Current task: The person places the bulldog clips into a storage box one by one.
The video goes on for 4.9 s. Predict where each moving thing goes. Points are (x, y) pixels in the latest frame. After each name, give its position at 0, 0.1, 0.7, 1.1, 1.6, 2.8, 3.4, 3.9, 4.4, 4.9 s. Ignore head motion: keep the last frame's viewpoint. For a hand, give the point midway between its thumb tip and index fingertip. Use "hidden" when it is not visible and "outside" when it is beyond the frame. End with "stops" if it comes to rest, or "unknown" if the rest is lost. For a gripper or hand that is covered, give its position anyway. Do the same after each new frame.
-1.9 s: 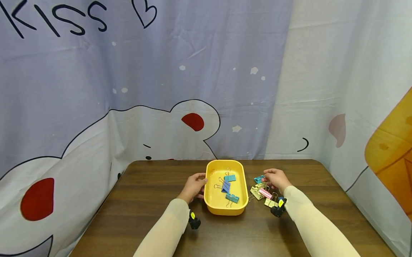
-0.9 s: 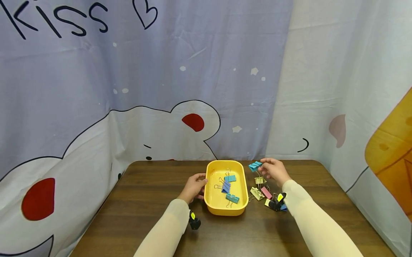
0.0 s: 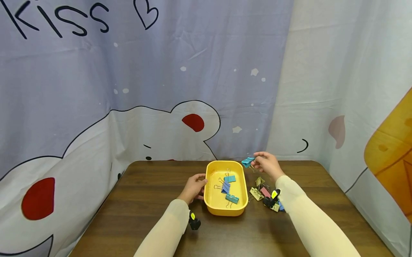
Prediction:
teal bulldog clip: (248, 162) (245, 162) (236, 164) (233, 166) (233, 177) (235, 185) stops
right hand: (254, 156) (251, 156) (243, 157) (239, 159) (238, 161) (259, 159) (259, 165) (258, 171) (257, 175) (259, 175)

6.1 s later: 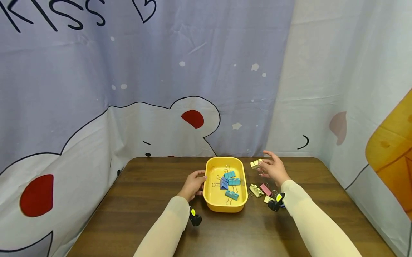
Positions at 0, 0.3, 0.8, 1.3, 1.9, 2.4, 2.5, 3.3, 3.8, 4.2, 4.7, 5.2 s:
pale yellow bulldog clip: (256, 163) (255, 163) (253, 177) (253, 177) (253, 177) (252, 176) (252, 176) (255, 166) (253, 157) (246, 155) (238, 155) (232, 164)
right hand: (260, 156) (260, 154) (258, 158) (253, 165) (250, 170) (249, 171) (249, 171) (256, 159) (255, 151) (249, 149) (240, 150) (232, 160)

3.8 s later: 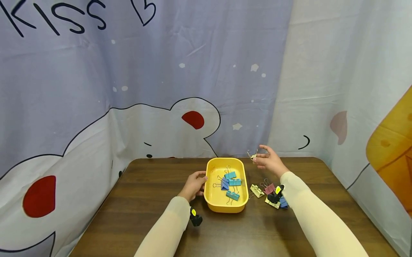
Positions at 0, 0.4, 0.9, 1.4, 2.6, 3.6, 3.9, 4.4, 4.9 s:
pale yellow bulldog clip: (254, 157) (247, 155) (238, 156) (233, 165) (220, 198) stops
right hand: (255, 151) (249, 149) (240, 150) (233, 160) (256, 158) (264, 174) stops

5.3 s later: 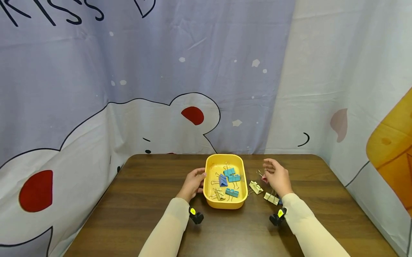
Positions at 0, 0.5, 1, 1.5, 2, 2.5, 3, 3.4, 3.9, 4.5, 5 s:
pink bulldog clip: (264, 177) (260, 170) (260, 168) (248, 169) (237, 176) (235, 189) stops
left hand: (206, 170) (206, 170) (206, 170) (206, 170) (206, 170) (205, 170) (205, 176) (205, 179) stops
right hand: (264, 165) (262, 159) (261, 156) (248, 157) (235, 165) (251, 166) (261, 172) (279, 178) (281, 189) stops

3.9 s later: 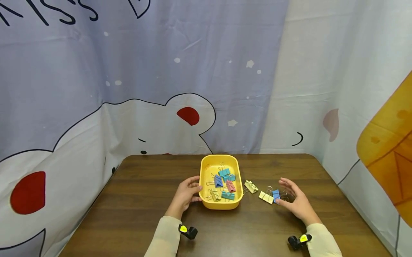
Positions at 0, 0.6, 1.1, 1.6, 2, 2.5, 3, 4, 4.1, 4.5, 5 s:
blue bulldog clip: (276, 196) (276, 196) (276, 195) (277, 192) (276, 182) (273, 175) (258, 174) (229, 176) (228, 176) (226, 176) (226, 189)
right hand: (276, 188) (275, 190) (275, 191) (277, 187) (278, 179) (275, 172) (260, 172) (228, 173) (228, 173) (225, 173) (227, 169)

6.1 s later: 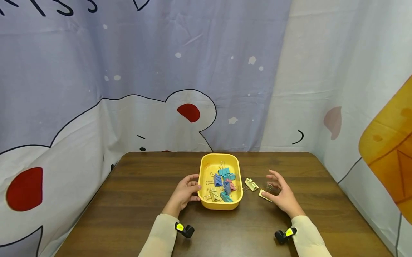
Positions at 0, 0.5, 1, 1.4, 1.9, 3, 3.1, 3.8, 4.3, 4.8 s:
pale yellow bulldog clip: (265, 196) (265, 196) (265, 195) (266, 194) (265, 192) (265, 179) (264, 179) (249, 174) (236, 175) (228, 173)
right hand: (264, 180) (265, 186) (265, 188) (265, 187) (265, 186) (268, 175) (267, 174) (253, 170) (240, 170) (232, 168)

